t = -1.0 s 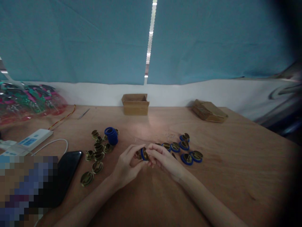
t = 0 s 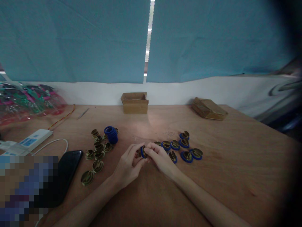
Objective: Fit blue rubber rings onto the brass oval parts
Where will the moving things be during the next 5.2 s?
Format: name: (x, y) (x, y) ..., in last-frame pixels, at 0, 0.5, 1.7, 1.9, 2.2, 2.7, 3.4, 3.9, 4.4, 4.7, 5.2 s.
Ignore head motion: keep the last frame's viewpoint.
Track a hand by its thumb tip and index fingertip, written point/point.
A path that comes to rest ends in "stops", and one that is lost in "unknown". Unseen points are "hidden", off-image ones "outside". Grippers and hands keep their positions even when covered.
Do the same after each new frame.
brass oval part with blue ring: (143, 152) (143, 151) (141, 153) (143, 154) (143, 155) (140, 160) (152, 158) (149, 157) hidden hidden hidden
blue rubber ring: (109, 129) (109, 129) (109, 129) (109, 129) (109, 129) (109, 129) (109, 129) (109, 130) (110, 130) (109, 130) (97, 160)
left hand: (145, 159)/(145, 144) (145, 156)/(149, 147) (144, 158)/(144, 148) (147, 162)/(146, 148) (147, 162)/(146, 150) (144, 165)/(143, 158) (129, 143)/(131, 141) (112, 130)/(110, 125) (114, 131)/(111, 126) (113, 132)/(107, 124) (101, 162)/(97, 154)
right hand: (144, 148)/(147, 155) (145, 145)/(148, 152) (141, 152)/(146, 157) (144, 146)/(145, 155) (145, 144)/(145, 155) (146, 157)/(148, 160) (154, 153)/(157, 156) (148, 157)/(148, 155) (147, 155)/(148, 156) (146, 154)/(147, 156) (144, 154)/(145, 155)

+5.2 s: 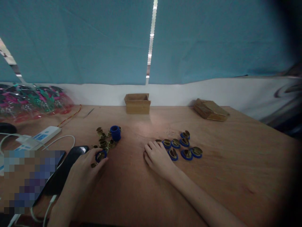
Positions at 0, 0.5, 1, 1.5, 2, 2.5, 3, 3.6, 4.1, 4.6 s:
blue rubber ring: (101, 155) (126, 164) (139, 156) (137, 156) (144, 146) (142, 146) (142, 144) (141, 149) (140, 150) (141, 153)
brass oval part: (101, 158) (125, 165) (140, 155) (139, 155) (144, 148) (142, 147) (142, 145) (141, 150) (141, 151) (141, 154)
left hand: (105, 157)/(102, 150) (129, 167)/(128, 159) (143, 160)/(144, 151) (143, 160)/(143, 154) (141, 149)/(144, 144) (139, 145)/(142, 145) (139, 145)/(142, 144) (143, 157)/(142, 145) (144, 158)/(142, 147) (143, 163)/(145, 151)
right hand: (146, 152)/(147, 153) (146, 153)/(147, 153) (146, 153)/(143, 153) (145, 155)/(144, 158) (153, 150)/(147, 150) (149, 149)/(148, 144) (148, 145)/(147, 153) (147, 149)/(148, 155) stops

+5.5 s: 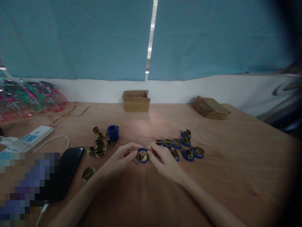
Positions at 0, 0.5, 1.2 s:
blue rubber ring: (143, 155) (140, 149) (140, 149)
left hand: (141, 152)/(146, 151) (137, 148)/(139, 152) (144, 154)/(142, 143)
right hand: (148, 151)/(149, 158) (146, 151)/(146, 155) (145, 153)/(142, 151)

